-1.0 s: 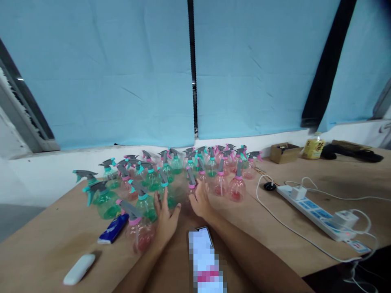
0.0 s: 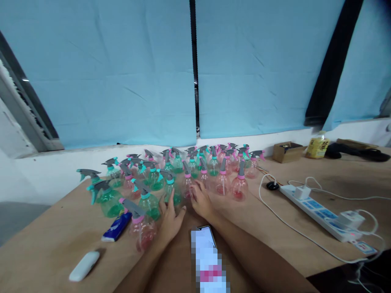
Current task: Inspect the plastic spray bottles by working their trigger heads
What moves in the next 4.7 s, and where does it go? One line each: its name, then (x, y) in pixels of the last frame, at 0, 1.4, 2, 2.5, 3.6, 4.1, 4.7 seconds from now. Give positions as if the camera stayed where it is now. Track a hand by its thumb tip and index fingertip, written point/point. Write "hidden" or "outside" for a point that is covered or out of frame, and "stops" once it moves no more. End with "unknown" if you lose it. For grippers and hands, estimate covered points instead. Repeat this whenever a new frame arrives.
green spray bottle: (172, 190) (172, 189) (191, 197) (201, 201) stops
left hand: (182, 206)/(174, 190) (185, 194)/(176, 181) (195, 199)/(195, 196) (195, 198)/(198, 200) (190, 205)/(190, 211) stops
right hand: (195, 196)/(189, 188) (192, 200)/(187, 186) (193, 194)/(193, 180) (196, 188)/(192, 187) (194, 192)/(188, 191) stops

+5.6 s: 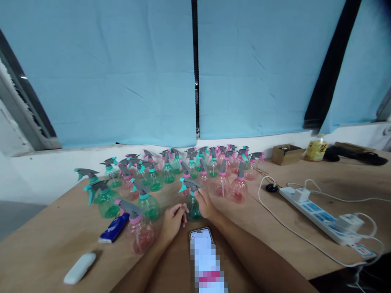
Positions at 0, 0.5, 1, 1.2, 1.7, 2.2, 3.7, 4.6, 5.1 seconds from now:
green spray bottle: (194, 203) (181, 200) (177, 196) (175, 194) (171, 188) stops
green spray bottle: (147, 203) (147, 203) (147, 203) (147, 203) (147, 203) (147, 203) (150, 200) (171, 190) (194, 193)
right hand: (195, 192)/(193, 198) (184, 198)/(181, 190) (185, 200)/(182, 189) (186, 201)/(181, 191) (183, 202)/(178, 197) (186, 201)/(182, 200) (155, 208)/(140, 193) (171, 175)/(169, 169) (195, 170)/(202, 163)

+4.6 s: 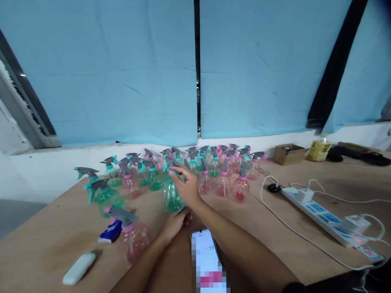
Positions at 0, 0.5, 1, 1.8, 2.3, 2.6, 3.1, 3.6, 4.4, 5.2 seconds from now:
green spray bottle: (172, 190) (196, 193) (194, 197) (197, 202) (198, 201) (197, 202) (198, 202) (198, 202) (198, 202) (185, 202)
left hand: (188, 207)/(190, 216) (180, 204)/(183, 212) (181, 205)/(181, 211) (184, 207)/(185, 213) (185, 207)/(187, 212) (186, 207)/(188, 212) (186, 207)/(188, 212) (186, 207)/(188, 213) (186, 206)/(189, 213) (195, 224)/(199, 227)
right hand: (172, 174)/(170, 169) (196, 169)/(203, 162) (189, 181)/(188, 174) (191, 191)/(185, 191) (191, 191)/(185, 191) (192, 191)/(185, 190) (192, 190)/(185, 189) (192, 190)/(185, 191) (191, 190)/(187, 189) (184, 198)/(182, 195)

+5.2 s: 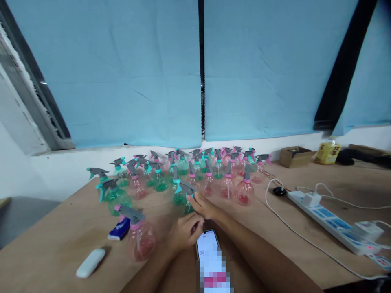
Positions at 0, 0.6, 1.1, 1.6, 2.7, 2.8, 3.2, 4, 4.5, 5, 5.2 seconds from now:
green spray bottle: (191, 202) (180, 203) (171, 206) (166, 198) stops
pink spray bottle: (141, 234) (141, 234) (141, 234) (141, 234) (141, 234) (140, 234) (158, 211) (205, 196) (199, 205) stops
left hand: (199, 224)/(203, 227) (199, 225)/(203, 228) (199, 223)/(203, 226) (190, 211)/(193, 215) stops
right hand: (189, 198)/(186, 196) (184, 205)/(178, 197) (185, 208)/(180, 202) (189, 197)/(185, 201) (133, 222)/(139, 213) (134, 221)/(140, 217) (162, 188)/(164, 187) (200, 179)/(195, 175) (192, 197)/(186, 196) (194, 193)/(188, 192) (195, 193)/(189, 192)

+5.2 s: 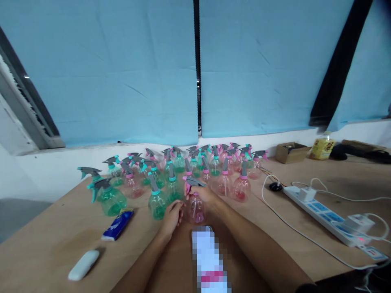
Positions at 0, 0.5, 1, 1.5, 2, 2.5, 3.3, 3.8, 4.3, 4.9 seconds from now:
pink spray bottle: (197, 203) (196, 203) (196, 204) (196, 203) (194, 199) (171, 214) (150, 221) stops
left hand: (182, 202)/(185, 208) (182, 202)/(184, 207) (184, 202)/(186, 206) (184, 201)/(186, 205) (199, 218)/(203, 217) (209, 230)/(216, 230) (200, 217)/(205, 223) (181, 202)/(181, 212) (181, 201)/(183, 207) (178, 201)/(179, 205)
right hand: (191, 191)/(185, 190) (191, 194)/(185, 193) (192, 194)/(187, 195) (191, 194)/(183, 189) (190, 192)/(183, 183) (172, 216)/(169, 201) (172, 209)/(173, 210) (180, 201)/(179, 205) (228, 188)/(227, 174) (241, 178)/(253, 166)

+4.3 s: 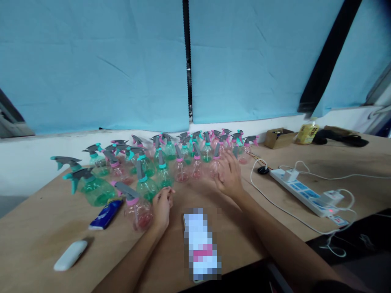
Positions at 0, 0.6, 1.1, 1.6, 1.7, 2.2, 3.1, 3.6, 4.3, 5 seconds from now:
pink spray bottle: (235, 162) (234, 171) (218, 181) (196, 186) (195, 186) (193, 185) (192, 187) (192, 188) (191, 188) (219, 177)
left hand: (170, 189)/(172, 194) (167, 189)/(168, 193) (167, 189)/(168, 194) (173, 189)/(175, 194) (174, 189)/(176, 194) (176, 190)/(178, 195) (179, 189)/(181, 195) stops
right hand: (217, 174)/(217, 160) (230, 164)/(242, 152) (215, 172)/(213, 165) (189, 181)/(183, 178) (187, 182)/(182, 179) (183, 181)/(179, 175) (184, 182)/(181, 179) (185, 183)/(181, 181) (183, 182)/(180, 180) (218, 173)/(221, 159)

